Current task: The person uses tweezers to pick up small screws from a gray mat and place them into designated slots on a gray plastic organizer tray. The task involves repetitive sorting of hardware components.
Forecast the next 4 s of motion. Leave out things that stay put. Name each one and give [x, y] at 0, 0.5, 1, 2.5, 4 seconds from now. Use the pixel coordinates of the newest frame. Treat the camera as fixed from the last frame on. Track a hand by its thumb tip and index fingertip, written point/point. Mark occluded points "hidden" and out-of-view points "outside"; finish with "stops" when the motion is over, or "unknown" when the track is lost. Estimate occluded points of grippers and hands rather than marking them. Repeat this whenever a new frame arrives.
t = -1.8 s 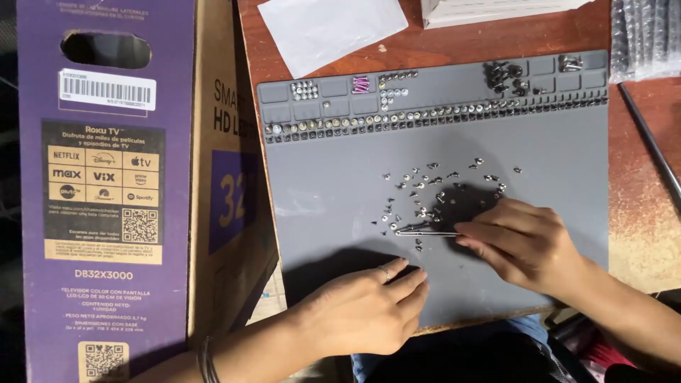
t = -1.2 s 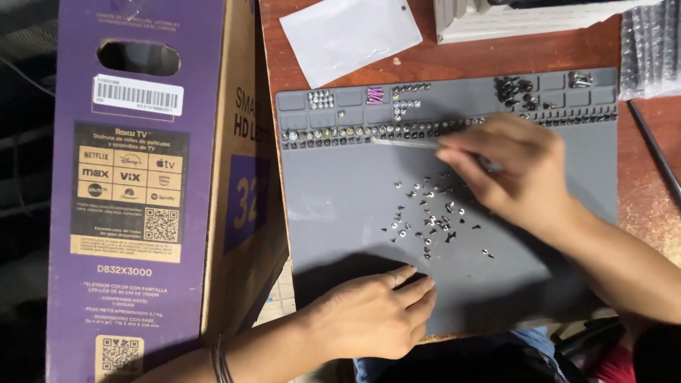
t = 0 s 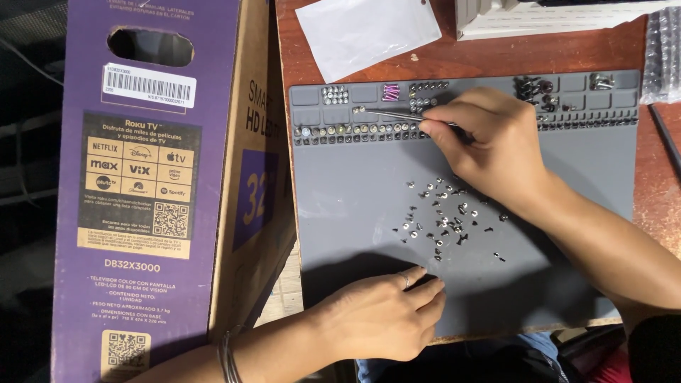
metal tweezers: [406, 116] [438, 200] [449, 223] [410, 114] [451, 212]
small silver screw: [405, 226] [405, 226] [407, 225] [368, 108] [367, 109]
small silver screw: [414, 234] [414, 234] [414, 234] [414, 234] [411, 212]
right hand: [425, 120]/[430, 118] [470, 208]/[468, 195] [474, 229]/[474, 215] [428, 120]/[431, 114] [478, 223]/[479, 214]

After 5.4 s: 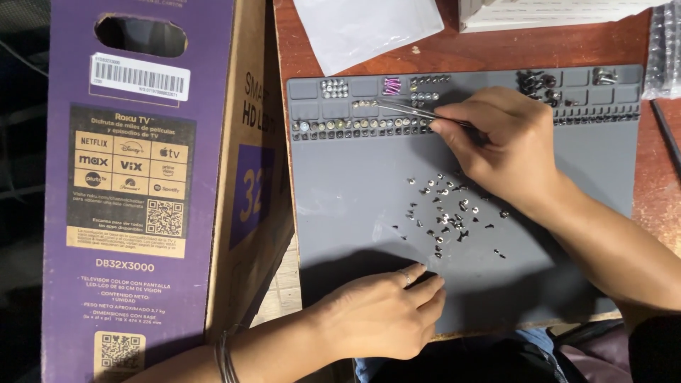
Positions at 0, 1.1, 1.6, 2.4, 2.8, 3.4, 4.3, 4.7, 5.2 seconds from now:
metal tweezers: [417, 112] [481, 240] [458, 173] [401, 114] [429, 130] [464, 220] [503, 234] [510, 238] [513, 233]
small silver screw: hidden [438, 237] [415, 171] [357, 109] stops
left hand: [419, 324]/[417, 319] [421, 321]/[425, 314] [421, 322]/[423, 316] [421, 321]/[420, 317] [423, 318]/[422, 315] [426, 316]/[422, 311] [430, 320]/[426, 308] [428, 317]/[432, 307] [432, 322]/[434, 305]
right hand: [438, 118]/[443, 114] [502, 248]/[505, 236] [493, 182]/[491, 179] [417, 119]/[420, 118] [447, 141]/[453, 133] [490, 232]/[492, 219] [526, 247]/[531, 236] [529, 252]/[536, 241] [533, 247]/[539, 238]

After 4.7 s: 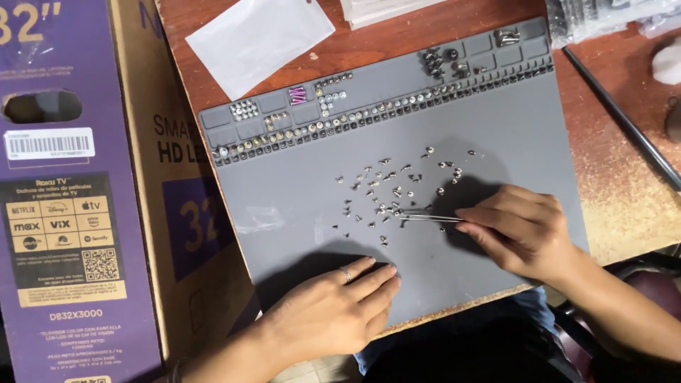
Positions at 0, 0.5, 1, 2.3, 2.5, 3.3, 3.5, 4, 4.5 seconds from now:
metal tweezers: [438, 218] [443, 212] [482, 201] [464, 165] stops
right hand: [459, 228]/[462, 216] [464, 222]/[468, 213] [503, 213]/[505, 208] [485, 184]/[488, 175] [484, 185]/[487, 176] [489, 185]/[491, 178] [483, 184]/[488, 177] stops

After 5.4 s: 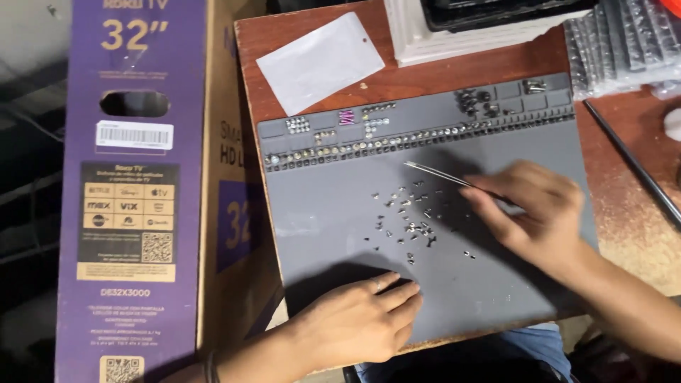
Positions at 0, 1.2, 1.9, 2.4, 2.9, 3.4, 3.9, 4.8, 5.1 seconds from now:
metal tweezers: [447, 177] [360, 148] [514, 217] [518, 207] [521, 210] [523, 214] [520, 212] [375, 146] [366, 141]
small silver screw: [411, 164] [326, 141] hidden hidden hidden hidden hidden hidden hidden
small silver screw: hidden hidden hidden hidden [485, 198] [485, 198] [485, 196] [334, 143] [330, 139]
left hand: [398, 326]/[400, 319] [391, 325]/[402, 325] [399, 333]/[407, 313] [405, 339]/[406, 316] [399, 326]/[410, 311] [403, 328]/[412, 313] [396, 324]/[409, 312] [403, 327]/[404, 318] [397, 336]/[404, 319]
right hand: [469, 195]/[470, 185] [369, 153]/[372, 146] [537, 236]/[537, 224] [541, 225]/[540, 215] [543, 228]/[543, 219] [541, 231]/[541, 220] [538, 229]/[538, 222] [390, 152]/[395, 147] [381, 147]/[382, 142]

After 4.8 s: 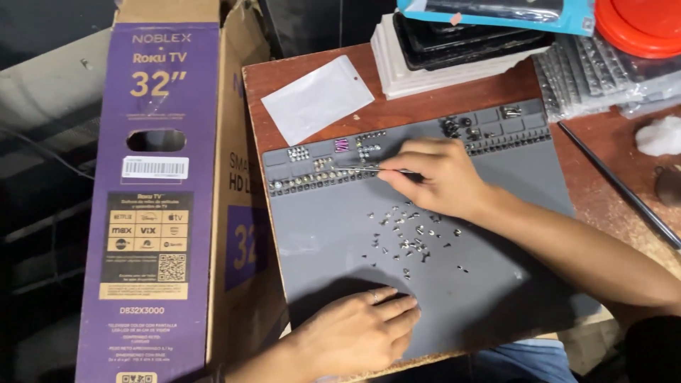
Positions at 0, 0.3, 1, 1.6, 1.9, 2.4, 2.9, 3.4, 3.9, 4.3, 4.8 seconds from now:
metal tweezers: [365, 169] [357, 165] [359, 164] [476, 196] [495, 211] [497, 214] [497, 216] [495, 217] [499, 213] [501, 223] [502, 215]
left hand: [400, 339]/[401, 331] [395, 348]/[403, 332] [397, 346]/[403, 331] [397, 344]/[401, 328] [398, 345]/[411, 326] [388, 341]/[402, 320] [384, 338]/[395, 321] stops
right hand: [379, 174]/[383, 169] [371, 170]/[372, 166] [372, 169]/[375, 164] [495, 212]/[497, 203] [515, 226]/[518, 217] [515, 226]/[517, 218] [519, 227]/[521, 223] [513, 226]/[514, 220] [522, 224]/[522, 217] [526, 234]/[526, 225] [525, 224]/[524, 214]

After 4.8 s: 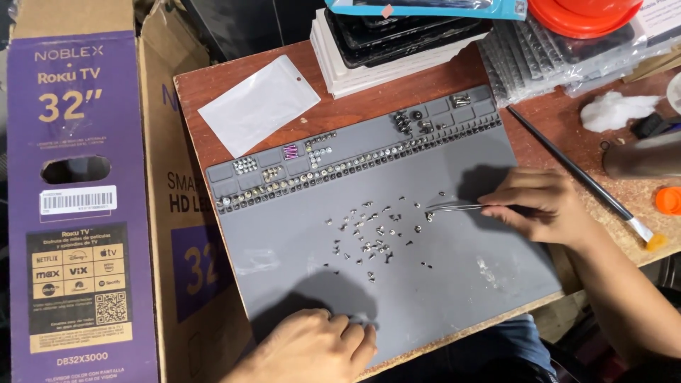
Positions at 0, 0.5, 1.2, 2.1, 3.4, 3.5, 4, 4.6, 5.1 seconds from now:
right hand: [483, 215]/[482, 204] [483, 215]/[482, 203] [482, 211]/[478, 200] [486, 209]/[482, 197] [483, 199]/[481, 203] [481, 195]/[479, 201] [488, 196]/[482, 192] [483, 198]/[479, 199] [481, 200]/[474, 191]

